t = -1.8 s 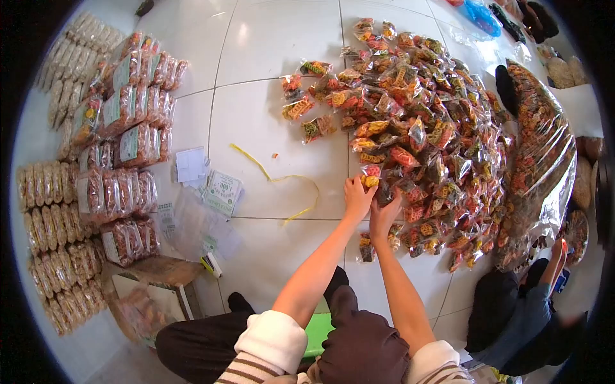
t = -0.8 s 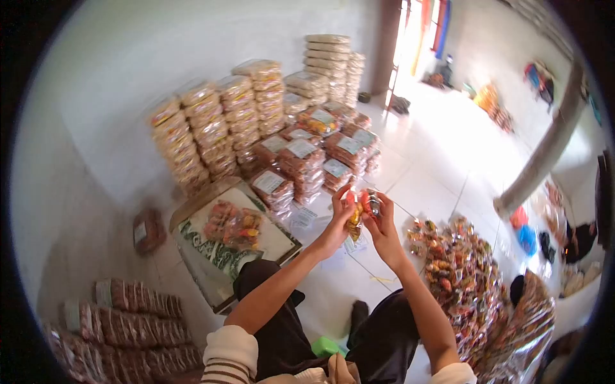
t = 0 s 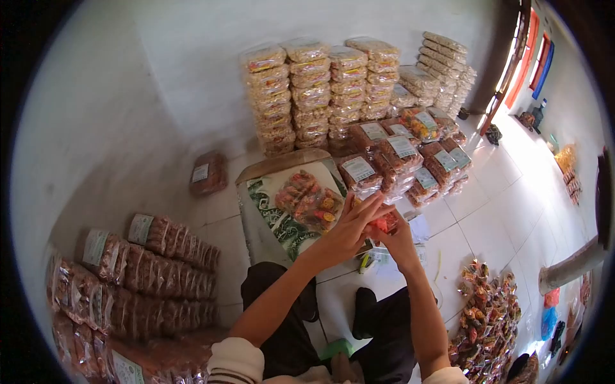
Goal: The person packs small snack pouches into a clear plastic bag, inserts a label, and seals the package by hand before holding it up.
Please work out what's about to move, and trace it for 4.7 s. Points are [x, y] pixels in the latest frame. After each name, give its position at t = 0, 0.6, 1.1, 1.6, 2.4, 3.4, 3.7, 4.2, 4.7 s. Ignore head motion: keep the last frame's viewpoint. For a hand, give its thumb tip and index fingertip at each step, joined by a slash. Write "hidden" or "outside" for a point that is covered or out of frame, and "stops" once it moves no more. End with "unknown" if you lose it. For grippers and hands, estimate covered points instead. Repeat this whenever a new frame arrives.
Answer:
red and yellow snack pouches: [381, 223] [324, 224] [400, 216] [390, 243] [375, 246] [347, 242] [338, 233] [331, 232] [320, 234]
left hand: [369, 233]/[383, 196] [320, 204]/[309, 192] [332, 205]/[319, 200] [348, 248]/[340, 242] [342, 243]/[339, 243] [315, 226]/[312, 230] [314, 226]/[316, 231] [312, 223]/[314, 229] [308, 232]/[308, 237]
right hand: [367, 229]/[373, 210] [315, 232]/[323, 199] [390, 220]/[398, 213] [391, 243]/[391, 244] [375, 247]/[376, 246] [344, 250]/[351, 233] [336, 242]/[340, 222] [326, 240]/[331, 222] [320, 245]/[325, 224]

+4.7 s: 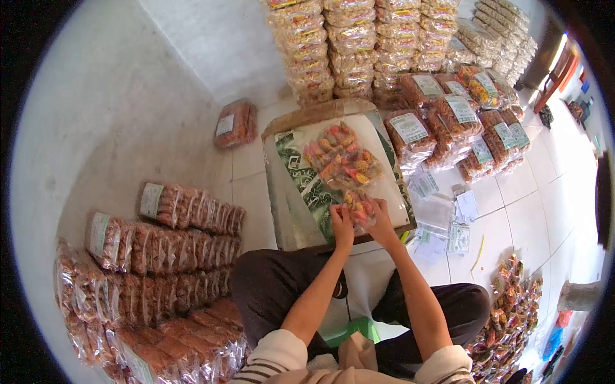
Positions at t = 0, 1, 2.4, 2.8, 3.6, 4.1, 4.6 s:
red and yellow snack pouches: [358, 207] [342, 207] [326, 198] [328, 205] [326, 199] [327, 194] [331, 194]
clear plastic bag of snack pouches: [345, 167] [334, 174] [325, 168] [328, 170] [331, 165] stops
left hand: [344, 203]/[344, 208] [322, 191]/[322, 194] [310, 182]/[306, 178] [315, 183]/[307, 182] [316, 179]/[314, 184] [326, 184]/[315, 187] [332, 190]/[316, 184]
right hand: [357, 220]/[366, 196] [348, 216]/[346, 195] [322, 209]/[322, 177] [331, 220]/[323, 184] [326, 211]/[321, 181] [334, 208]/[331, 189] [342, 203]/[340, 192]

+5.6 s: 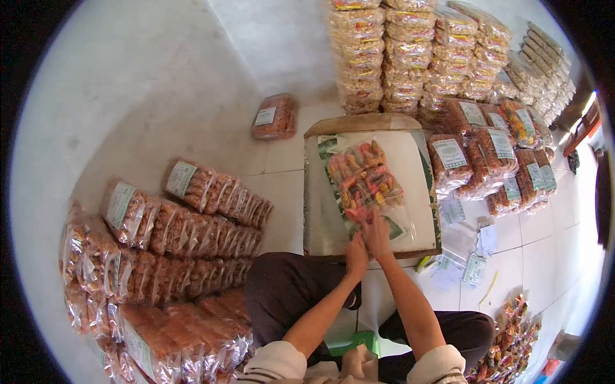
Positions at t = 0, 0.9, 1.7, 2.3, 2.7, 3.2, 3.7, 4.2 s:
left hand: [358, 232]/[358, 234] [376, 192]/[378, 168] [363, 175]/[366, 162] [372, 185]/[373, 165] [395, 193]/[401, 174] [399, 197]/[407, 178] [411, 210]/[407, 206] [397, 179]/[400, 166]
right hand: [362, 220]/[371, 213] [368, 223]/[371, 215] [368, 216]/[371, 213] [355, 226]/[367, 214] [393, 220]/[407, 212] [402, 211]/[403, 208] [391, 225]/[403, 213] [395, 221]/[403, 214]

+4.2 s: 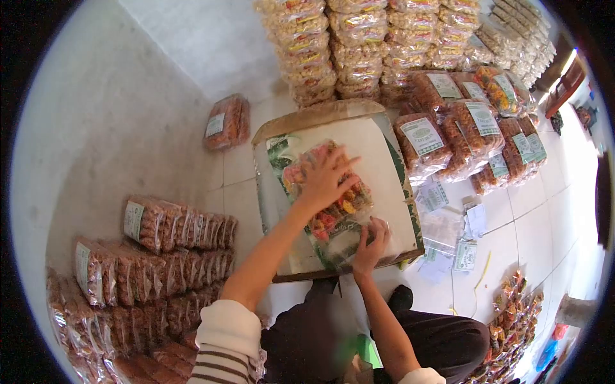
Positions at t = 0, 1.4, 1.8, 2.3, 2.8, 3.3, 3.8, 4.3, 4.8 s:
red and yellow snack pouches: [325, 224] [325, 224] [325, 224] [325, 224] [312, 219] [312, 213] [312, 213] hidden hidden
left hand: [359, 183]/[361, 166] [331, 186]/[334, 167] [341, 186]/[340, 166] [343, 190]/[342, 165] [315, 227]/[311, 227] [297, 222]/[282, 216] [307, 196]/[290, 185] [354, 210]/[357, 185] [404, 227]/[403, 189]
right hand: [365, 229]/[373, 219] [352, 222]/[354, 217] [361, 228]/[364, 214] [354, 231]/[356, 209] [322, 232]/[329, 226] [326, 229]/[332, 231] [330, 219]/[335, 218] [340, 233]/[349, 211] [432, 265]/[429, 259]

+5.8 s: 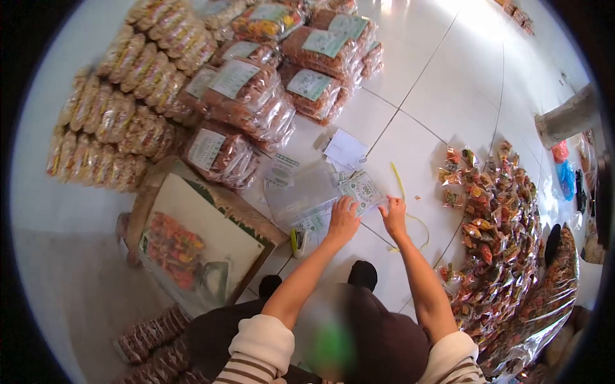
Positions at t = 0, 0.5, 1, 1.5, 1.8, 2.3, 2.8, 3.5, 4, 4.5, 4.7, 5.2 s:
clear plastic bag of snack pouches: [177, 252] [177, 252] [177, 252] [177, 252] [177, 252] [177, 252] [171, 257] [180, 274] [187, 266] stops
green and white paper label: [363, 191] [368, 196] [365, 192] [316, 151] [213, 183] [239, 291] [262, 289] [231, 290] [206, 268] [196, 275] [194, 273] [182, 268]
left hand: [360, 218]/[357, 201] [366, 203]/[360, 178] [356, 187]/[351, 184] [292, 163]/[295, 166] [187, 228]/[199, 226] [219, 310]/[199, 309] [214, 304]/[206, 306] [204, 319]/[197, 317] [204, 308]/[195, 300] [184, 280]/[173, 272] [179, 279]/[170, 271] [179, 276]/[164, 271]
right hand: [378, 211]/[383, 199] [383, 203]/[387, 200] [385, 182]/[382, 181] [340, 172]/[331, 166] [239, 215]/[235, 214] [246, 312]/[247, 302] [271, 308]/[271, 299] [245, 302]/[243, 301] [218, 282]/[218, 278] [226, 304]/[203, 294] [217, 295]/[195, 286] [202, 287]/[180, 279]

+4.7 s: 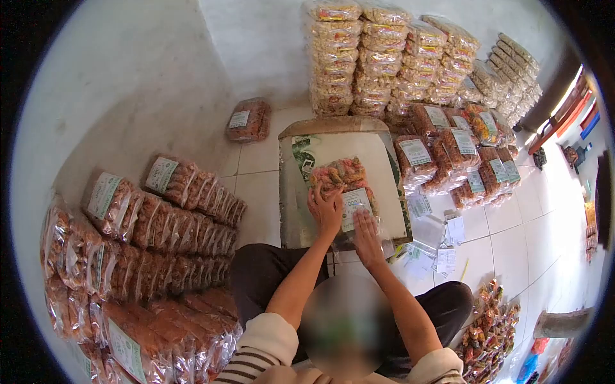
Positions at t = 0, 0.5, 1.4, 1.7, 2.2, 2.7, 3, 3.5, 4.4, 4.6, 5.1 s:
clear plastic bag of snack pouches: [343, 192] [344, 192] [346, 190] [346, 190] [346, 190] [346, 190] [346, 190] [345, 189] [358, 180] [382, 183] [377, 198]
green and white paper label: [355, 205] [348, 194] [350, 192] [350, 192] [350, 192] [350, 192] [350, 192] [346, 187] [360, 172] hidden hidden
green and brown snack pouches: hidden hidden hidden [451, 351] [452, 339] [516, 312] [510, 277] [406, 269] [388, 194] hidden hidden
left hand: [339, 197]/[339, 185] [342, 196]/[333, 179] [496, 275]/[502, 260] [458, 324]/[463, 317] [450, 339]/[457, 329] [514, 313]/[514, 304] [498, 274]/[498, 264] [387, 215]/[377, 199] [369, 193]/[361, 209] [375, 160]/[368, 180] [379, 216]/[360, 172]
right hand: [358, 235]/[357, 214] [351, 220]/[350, 198] [517, 317]/[518, 310] [455, 365]/[457, 362] [451, 341]/[454, 346] [517, 319]/[516, 317] [514, 287]/[515, 276] [412, 271]/[411, 263] [395, 198]/[401, 192] [401, 206]/[407, 190] [414, 184]/[421, 187]

